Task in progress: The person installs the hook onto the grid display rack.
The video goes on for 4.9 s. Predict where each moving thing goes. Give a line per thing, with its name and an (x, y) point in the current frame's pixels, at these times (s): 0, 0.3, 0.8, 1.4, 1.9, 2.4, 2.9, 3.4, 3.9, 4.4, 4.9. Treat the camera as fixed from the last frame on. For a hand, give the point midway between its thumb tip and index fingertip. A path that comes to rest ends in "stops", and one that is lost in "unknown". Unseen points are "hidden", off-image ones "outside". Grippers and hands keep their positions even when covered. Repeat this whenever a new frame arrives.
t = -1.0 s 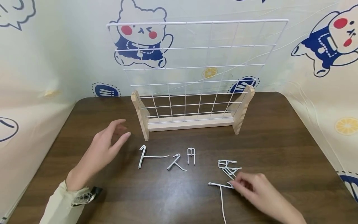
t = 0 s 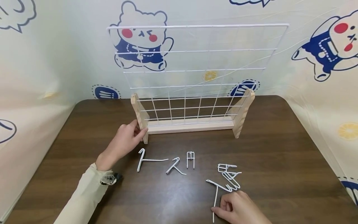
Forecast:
long white metal hook: (217, 189) (215, 185) (216, 179) (216, 166) (225, 147) (234, 135) (237, 127) (248, 108) (263, 81) (265, 63) (262, 61)
right hand: (215, 213) (215, 209) (213, 191) (213, 177) (222, 159) (229, 147) (234, 138) (243, 120) (259, 91) (265, 71) (264, 66)

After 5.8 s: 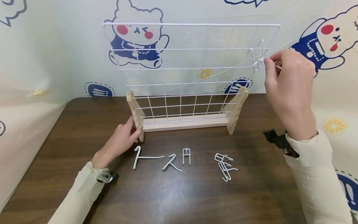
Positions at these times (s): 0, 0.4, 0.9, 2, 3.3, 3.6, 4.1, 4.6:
right hand: (264, 57) (266, 52) (253, 70) (243, 113) (229, 151) (224, 157) (221, 162) (227, 165)

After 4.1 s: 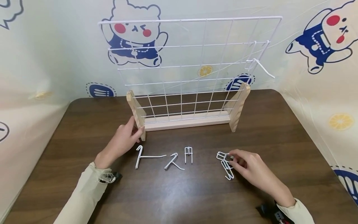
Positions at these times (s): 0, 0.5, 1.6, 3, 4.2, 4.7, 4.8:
short white metal hook: (228, 169) (228, 170) (224, 165) (223, 152) (229, 116) (223, 92) (221, 86)
right hand: (224, 160) (230, 163) (227, 169) (226, 158) (233, 126) (226, 103) (224, 98)

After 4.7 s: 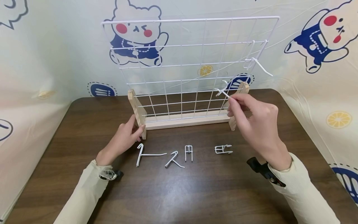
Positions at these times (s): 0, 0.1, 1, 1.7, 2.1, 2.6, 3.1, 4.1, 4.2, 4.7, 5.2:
short white metal hook: (222, 90) (220, 84) (217, 52) (216, 54) stops
right hand: (225, 101) (223, 96) (214, 61) (212, 67) (225, 88) (227, 109) (223, 122) (217, 153) (219, 153) (224, 149) (217, 151)

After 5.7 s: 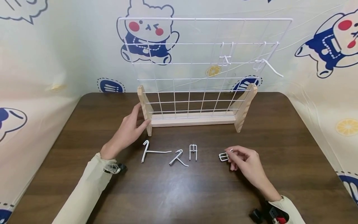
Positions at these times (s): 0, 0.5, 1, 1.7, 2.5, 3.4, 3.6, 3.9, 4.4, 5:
short white metal hook: (225, 156) (225, 158) (225, 156) (223, 155) (219, 146) (215, 131) (214, 126) (214, 116) (209, 93) (205, 75)
right hand: (222, 153) (222, 153) (221, 153) (222, 153) (218, 150) (216, 137) (216, 132) (215, 123) (210, 102) (206, 83)

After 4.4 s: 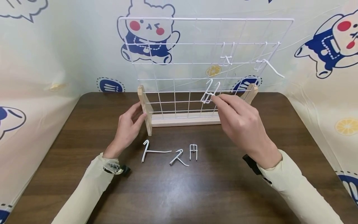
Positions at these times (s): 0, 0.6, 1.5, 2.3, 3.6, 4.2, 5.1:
short white metal hook: (210, 92) (207, 74) (205, 51) (207, 55) stops
right hand: (212, 101) (207, 81) (206, 57) (201, 75) (202, 118) (201, 132) (186, 151)

